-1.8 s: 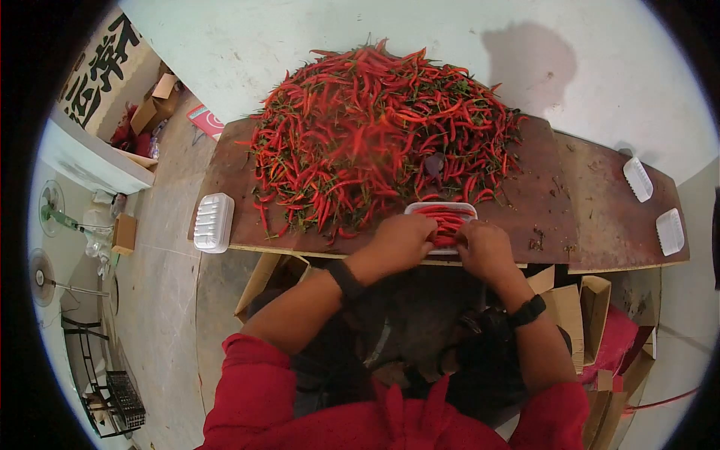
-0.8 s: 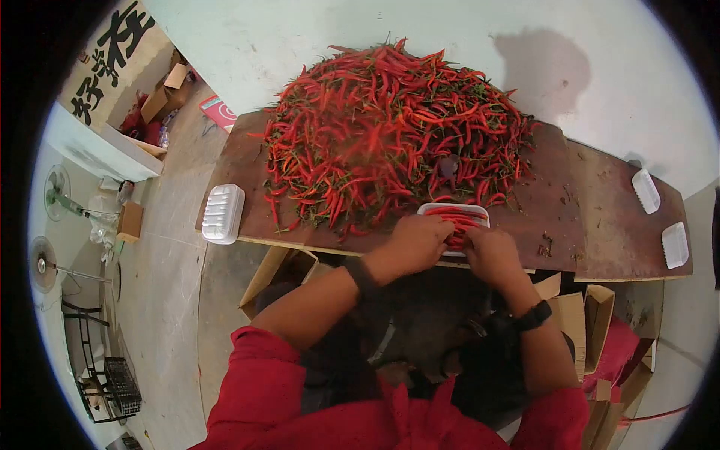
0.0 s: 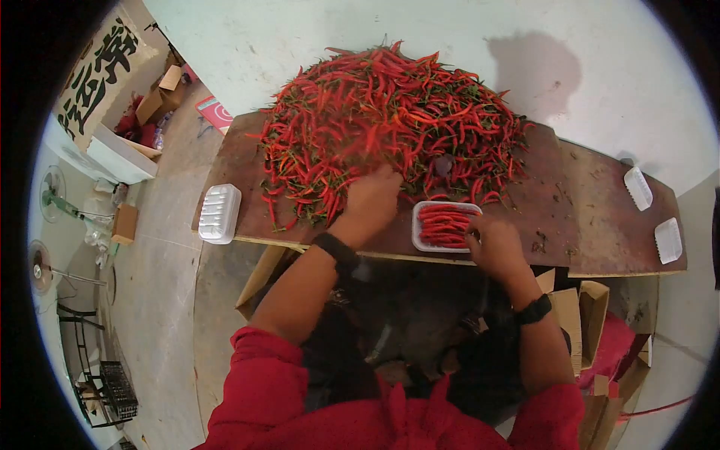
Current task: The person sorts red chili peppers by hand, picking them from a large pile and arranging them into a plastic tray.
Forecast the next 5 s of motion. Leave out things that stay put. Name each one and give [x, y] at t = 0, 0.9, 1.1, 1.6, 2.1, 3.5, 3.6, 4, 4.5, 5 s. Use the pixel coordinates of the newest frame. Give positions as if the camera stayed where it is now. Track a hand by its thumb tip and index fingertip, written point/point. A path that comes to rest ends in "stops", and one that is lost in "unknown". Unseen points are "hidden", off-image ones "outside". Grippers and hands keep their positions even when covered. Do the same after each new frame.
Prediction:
red chili pepper: hidden [395, 263] [416, 260] [432, 260] [439, 244] [442, 242] [442, 242] [445, 243] hidden hidden
left hand: [392, 193]/[395, 184] [389, 247]/[381, 243] [376, 281]/[371, 270] [422, 272]/[427, 261] [420, 244]/[420, 235] [426, 241]/[427, 235] [425, 242]/[427, 235] [362, 177]/[361, 166] [356, 180]/[355, 158] [411, 240]/[418, 220]
right hand: [470, 238]/[471, 234] [403, 270]/[405, 263] [425, 268]/[426, 262] [443, 270]/[437, 262] [456, 248]/[457, 243] [455, 241]/[458, 238] [456, 241]/[458, 238] [473, 223]/[474, 218] [460, 230]/[461, 225] [419, 238]/[417, 229]

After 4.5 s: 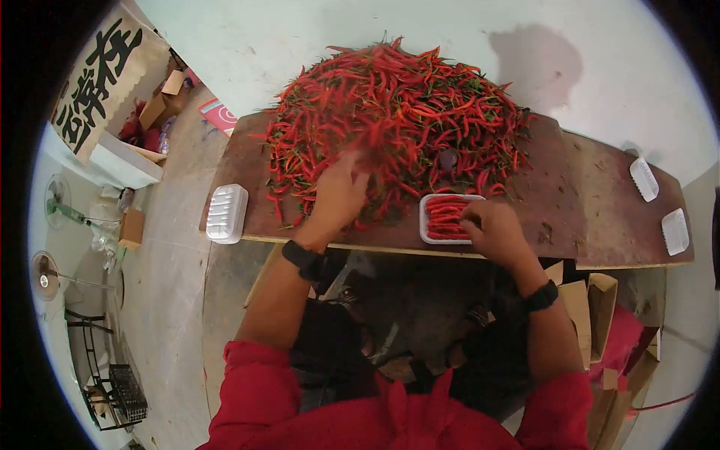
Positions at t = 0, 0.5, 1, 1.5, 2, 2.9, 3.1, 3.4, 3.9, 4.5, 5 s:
red chili pepper: hidden [420, 248] [400, 268] [389, 232] [395, 212] [462, 197] stops
left hand: [361, 175]/[359, 154] [417, 233]/[424, 214] [394, 245]/[389, 241] [375, 244]/[380, 226] [384, 216]/[386, 207] [443, 200]/[446, 195] stops
right hand: [466, 223]/[468, 217] [425, 231]/[424, 222] [396, 258]/[399, 253] [391, 229]/[397, 222] [405, 212]/[397, 204] [484, 197]/[484, 191] [479, 199]/[477, 196] [478, 198]/[478, 196] [480, 198]/[478, 193] [477, 204]/[475, 200] [475, 204]/[473, 198]

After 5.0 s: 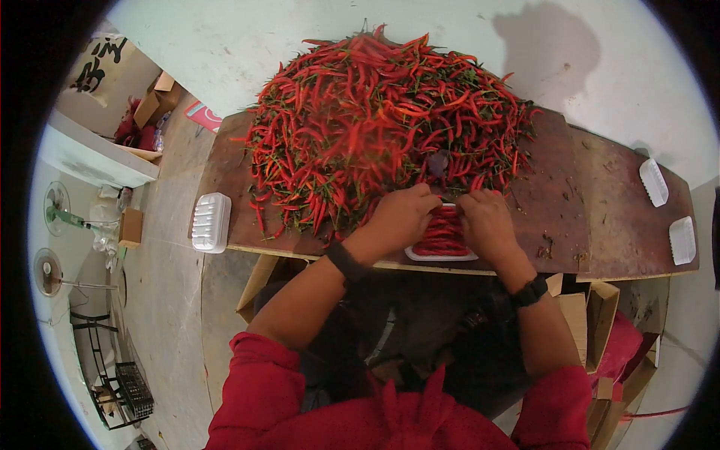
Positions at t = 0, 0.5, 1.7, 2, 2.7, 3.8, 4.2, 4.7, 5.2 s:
red chili pepper: hidden hidden hidden hidden [353, 215] [436, 249] [434, 223] [448, 218] [444, 215]
left hand: [428, 216]/[436, 206] [429, 214]/[438, 206] [433, 214]/[438, 209] [397, 196]/[398, 188] [350, 224]/[352, 205] [428, 268]/[434, 236] [412, 229]/[415, 212] [416, 225]/[426, 216] [417, 221]/[428, 213]
right hand: [466, 215]/[463, 209] [464, 216]/[462, 213] [472, 217]/[474, 214] [471, 218]/[471, 214] [408, 244]/[406, 232] [428, 261]/[424, 260] [441, 267]/[447, 260] [469, 234]/[467, 225] [465, 232]/[460, 216]

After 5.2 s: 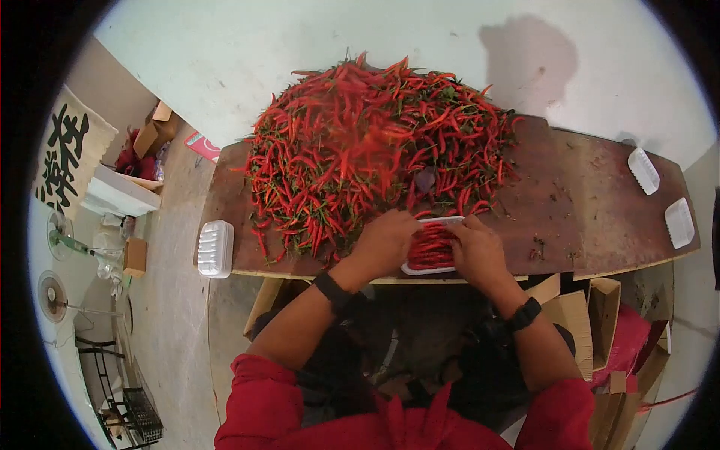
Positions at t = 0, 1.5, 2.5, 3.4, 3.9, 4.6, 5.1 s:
red chili pepper: hidden hidden [402, 251] [442, 238] [429, 234] [434, 228] [435, 227]
left hand: [408, 236]/[418, 228] [354, 222]/[346, 216] [396, 280]/[387, 276] [400, 277]/[398, 269] [403, 248]/[403, 240] [414, 237]/[416, 230] [422, 239]/[421, 229]
right hand: [455, 243]/[449, 227] [456, 237]/[455, 227] [403, 261]/[400, 262] [461, 246]/[459, 234] [454, 240]/[455, 233] [453, 236]/[453, 231] [452, 234]/[451, 228]

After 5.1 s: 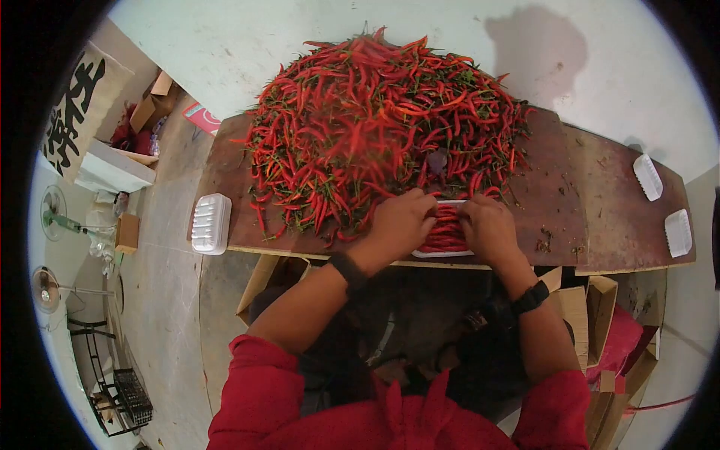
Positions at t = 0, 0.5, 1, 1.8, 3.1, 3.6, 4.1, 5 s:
red chili pepper: hidden hidden [380, 192] [437, 224] [476, 227] [446, 224] stops
left hand: [432, 221]/[432, 211] [408, 201]/[407, 191] [366, 187]/[365, 179] [392, 250]/[390, 242] [417, 298]/[415, 280] [423, 236]/[427, 228] [421, 226]/[421, 221] [415, 226]/[420, 218]
right hand: [463, 219]/[462, 212] [466, 218]/[467, 210] [453, 221]/[454, 215] [429, 233]/[424, 229] [476, 232]/[472, 223] [455, 232]/[455, 218] [465, 227]/[462, 213] [442, 287]/[450, 280]

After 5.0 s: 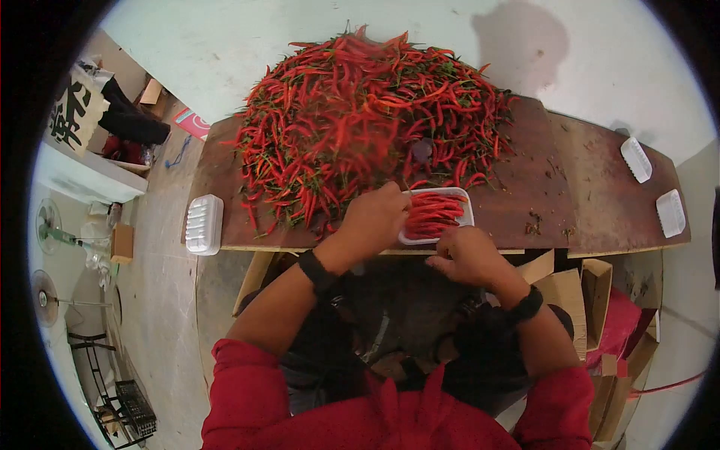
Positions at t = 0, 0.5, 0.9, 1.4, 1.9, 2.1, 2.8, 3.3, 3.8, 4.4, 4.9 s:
right hand: [433, 272]/[440, 265] [454, 221]/[447, 204] [452, 220]/[447, 204] [450, 220]/[444, 206] [455, 209]/[451, 195] [450, 204]/[449, 190] [409, 202]/[407, 203] [419, 280]/[421, 273] [425, 285]/[428, 276] [411, 265]/[415, 251] [427, 259]/[425, 245]

